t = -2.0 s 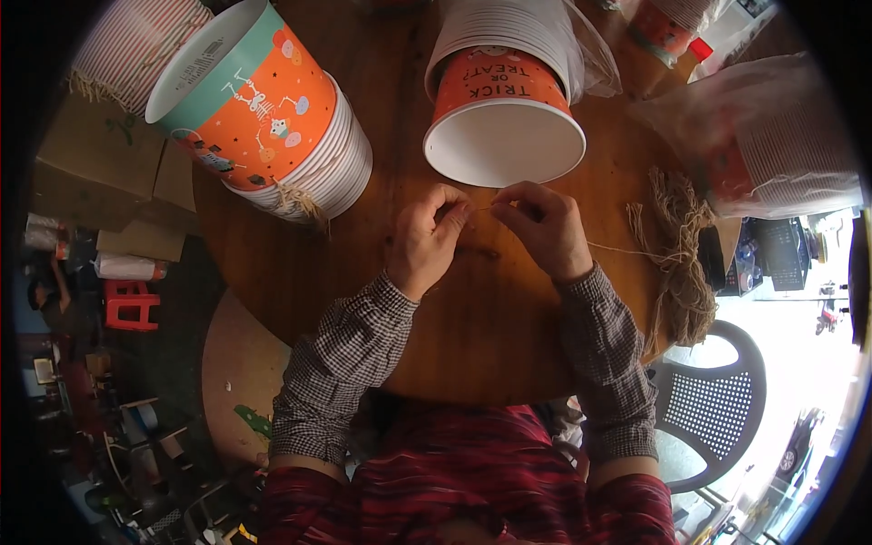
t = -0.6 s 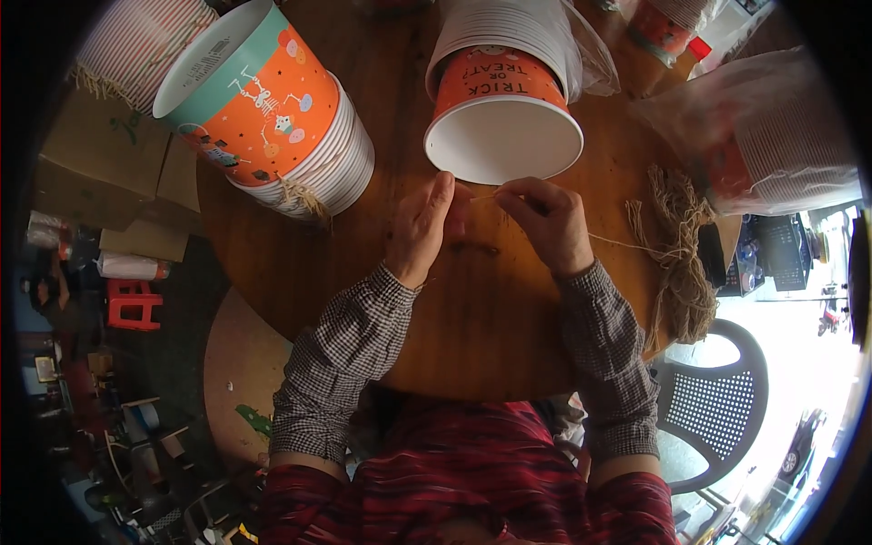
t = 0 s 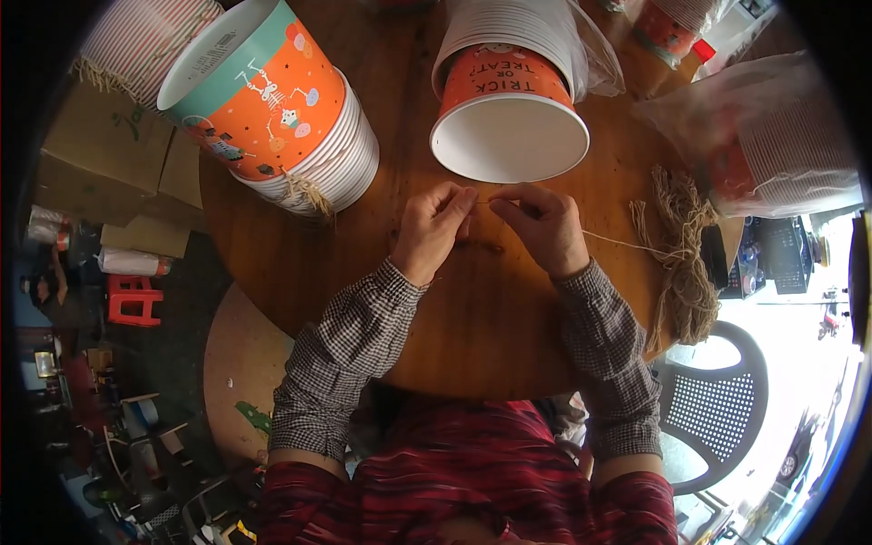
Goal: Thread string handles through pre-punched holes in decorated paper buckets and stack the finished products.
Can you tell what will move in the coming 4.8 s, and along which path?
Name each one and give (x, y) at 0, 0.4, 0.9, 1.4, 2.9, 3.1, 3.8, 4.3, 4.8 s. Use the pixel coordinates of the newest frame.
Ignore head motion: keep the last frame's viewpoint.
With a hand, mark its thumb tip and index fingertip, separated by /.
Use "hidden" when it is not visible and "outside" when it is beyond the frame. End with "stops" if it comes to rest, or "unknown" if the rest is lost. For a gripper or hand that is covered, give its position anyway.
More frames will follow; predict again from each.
orange Halloween paper bucket: (508, 113) (508, 113) (508, 113) (508, 113) (508, 113) (508, 113) (508, 113) (449, 107) (460, 116)
single piece of jute string: (597, 236) (598, 238) (596, 237) (596, 240) (593, 239) (594, 239) (589, 212) (601, 226) (598, 227)
left hand: (476, 188)/(477, 211) (478, 198)/(477, 207) (483, 198)/(479, 197) (478, 200)/(477, 196) (480, 203)/(475, 201) (479, 202)/(474, 199) (492, 200)/(490, 187) (496, 189)/(487, 156) (480, 185)/(480, 162)
right hand: (501, 205)/(502, 199) (502, 208)/(505, 199) (503, 203)/(498, 212) (495, 205)/(496, 200) (495, 208)/(499, 201) (495, 212)/(499, 206) (631, 151)/(625, 149) (515, 184)/(508, 181) (506, 200)/(507, 194)

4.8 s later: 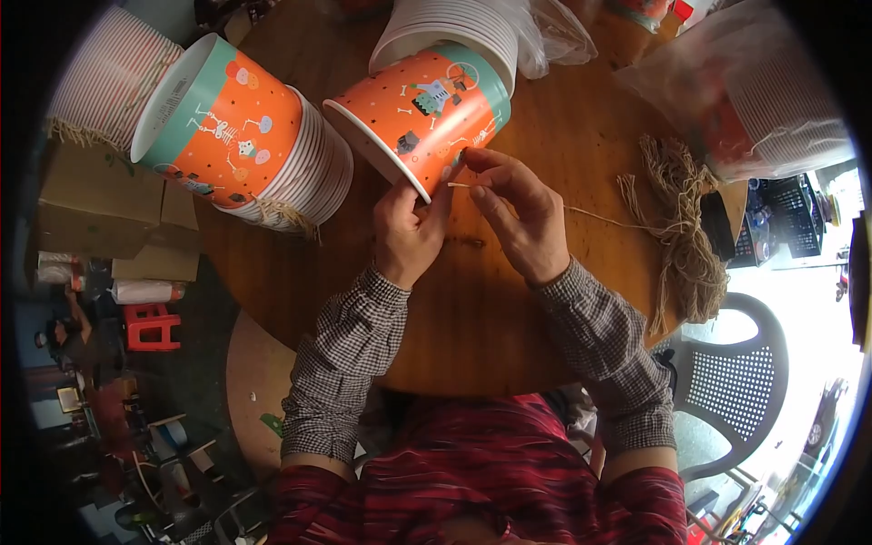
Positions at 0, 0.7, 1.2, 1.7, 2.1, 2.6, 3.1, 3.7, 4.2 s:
orange Halloween paper bucket: (420, 114) (442, 118) (431, 121) (446, 118) (434, 115) (439, 119) (441, 121) (416, 132) (395, 147)
single piece of jute string: (578, 210) (556, 183) (554, 176) (547, 197) (578, 217) stops
left hand: (450, 181)/(448, 158) (413, 176)/(411, 154) (435, 194)/(427, 164) (441, 195)/(436, 164) (444, 187)/(431, 154) (463, 202)/(449, 153) (471, 206)/(457, 165) (463, 202)/(463, 183) (456, 192)/(455, 183)
right hand: (476, 193)/(476, 187) (478, 211)/(476, 197) (481, 205)/(481, 197) (466, 235)/(460, 227) (479, 191)/(482, 185) (483, 196)/(490, 190) (479, 198)/(490, 189) (478, 195)/(486, 188) (482, 196)/(483, 183)

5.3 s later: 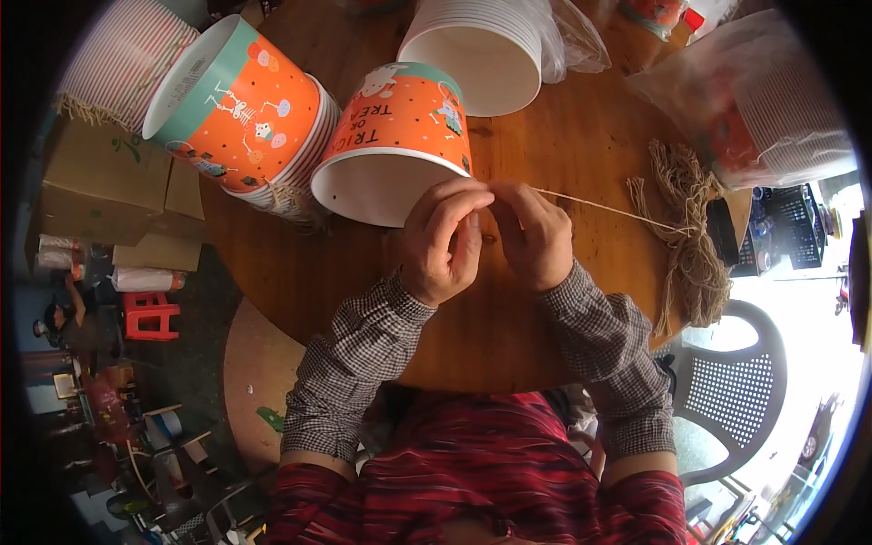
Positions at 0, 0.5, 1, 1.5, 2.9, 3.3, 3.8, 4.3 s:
orange Halloween paper bucket: (396, 142) (399, 140) (403, 138) (398, 161) (507, 314) stops
single piece of jute string: (565, 196) (567, 197) (604, 216) (586, 225) (581, 398) (599, 389) (600, 368) (596, 379)
left hand: (480, 211)/(487, 194) (475, 198)/(492, 178) (463, 184)/(460, 174) (487, 213)/(489, 204) (563, 336)/(560, 322) (572, 351)/(566, 339) (579, 357)/(588, 348) (585, 352)/(592, 343)
right hand: (492, 212)/(491, 189) (495, 205)/(497, 194) (519, 198)/(519, 185) (479, 215)/(500, 219) (615, 415)/(616, 399) (631, 412)/(628, 407) (620, 298)/(612, 279) (609, 364)/(601, 339)

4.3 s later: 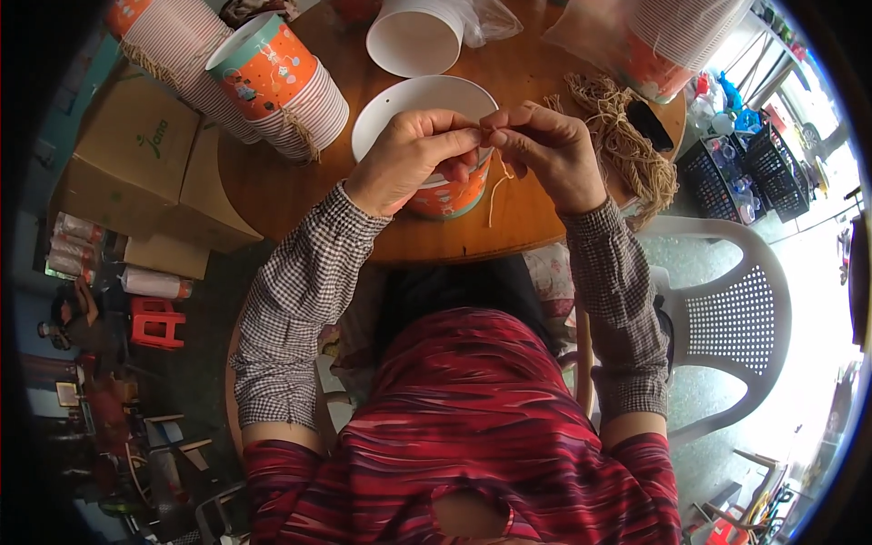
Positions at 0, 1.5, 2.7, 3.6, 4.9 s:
single piece of jute string: (503, 166) (487, 157) (497, 171) (473, 149) (454, 131)
left hand: (475, 130)/(489, 138) (468, 128)/(471, 137) (474, 135)/(486, 138) (463, 134)/(469, 136) (437, 125)/(452, 126)
right hand: (498, 136)/(488, 123) (494, 151)/(504, 146) (483, 122)/(486, 120) (485, 155)/(488, 144) (459, 138)/(461, 121)

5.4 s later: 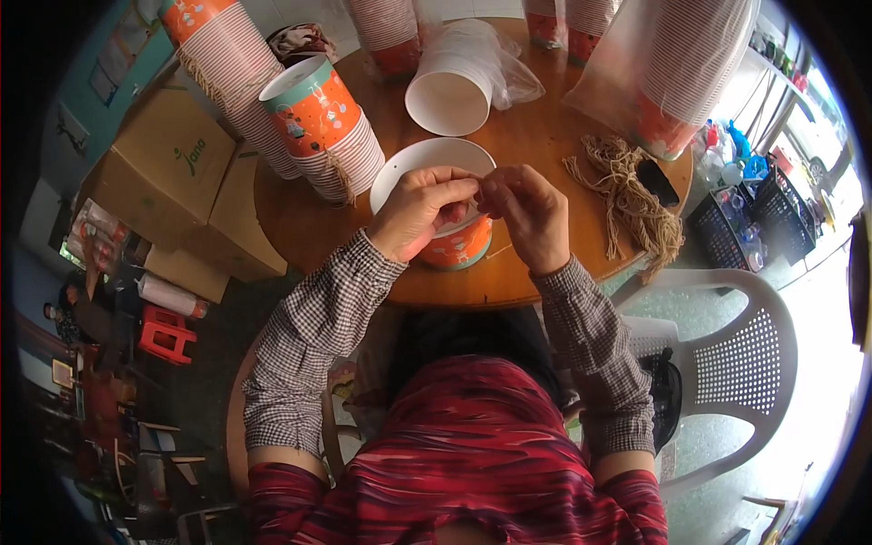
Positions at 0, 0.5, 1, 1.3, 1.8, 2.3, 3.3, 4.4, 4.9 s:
single piece of jute string: (481, 198) (488, 191) (489, 192) (494, 197) (500, 194) (461, 201) (482, 249) (488, 222) (480, 213)
left hand: (471, 182)/(482, 183) (478, 181)/(483, 182) (478, 183)/(481, 182) (484, 191)/(486, 190) (486, 191)/(493, 191) (453, 182)/(456, 186) (463, 199)/(468, 203) (477, 213)/(479, 210) (473, 199)/(475, 194)
right hand: (491, 185)/(489, 180) (500, 182)/(494, 183) (501, 187)/(500, 189) (505, 190)/(503, 187) (518, 193)/(520, 192) (538, 179)/(535, 183) (474, 220)/(474, 225) (486, 198)/(487, 190) (488, 178)/(478, 166)

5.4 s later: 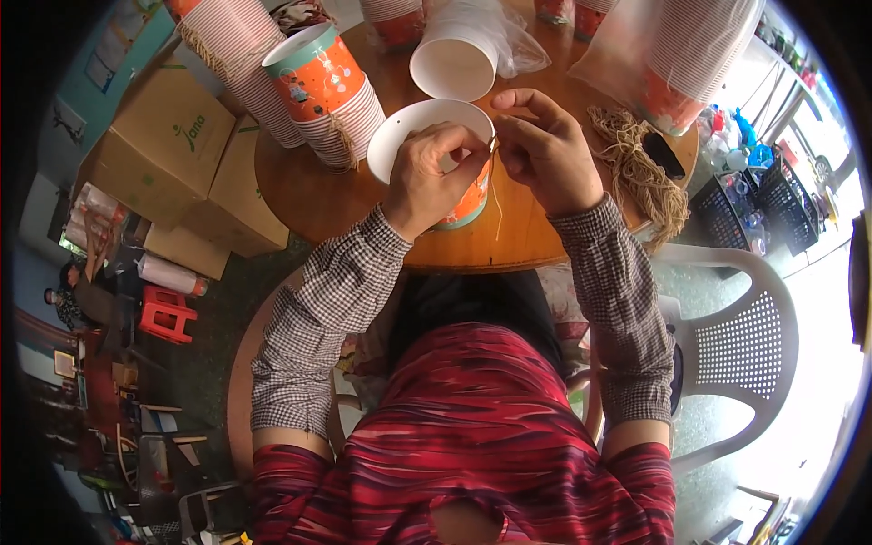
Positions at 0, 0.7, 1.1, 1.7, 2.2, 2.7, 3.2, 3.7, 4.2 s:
orange Halloween paper bucket: (435, 161) (439, 159) (452, 153) (455, 150) (468, 149) (486, 149) (452, 172) stops
single piece of jute string: (493, 161) (532, 83) (521, 90) (524, 96) (542, 107) (585, 133) (492, 91) (501, 173) (468, 244)
left hand: (486, 153)/(482, 150) (473, 174)/(469, 174) (478, 180)/(477, 165) (490, 170)/(487, 167) (492, 169)/(486, 171) (481, 178)/(479, 175) (380, 150)/(385, 133) (469, 220)/(501, 237) (467, 259)/(459, 255)
right hand: (504, 120)/(499, 107) (563, 46)/(553, 38) (550, 52)/(535, 43) (550, 65)/(532, 56) (576, 69)/(563, 57) (686, 106)/(650, 50) (609, 107)/(588, 88) (547, 157)/(526, 141) (500, 231)/(482, 228)

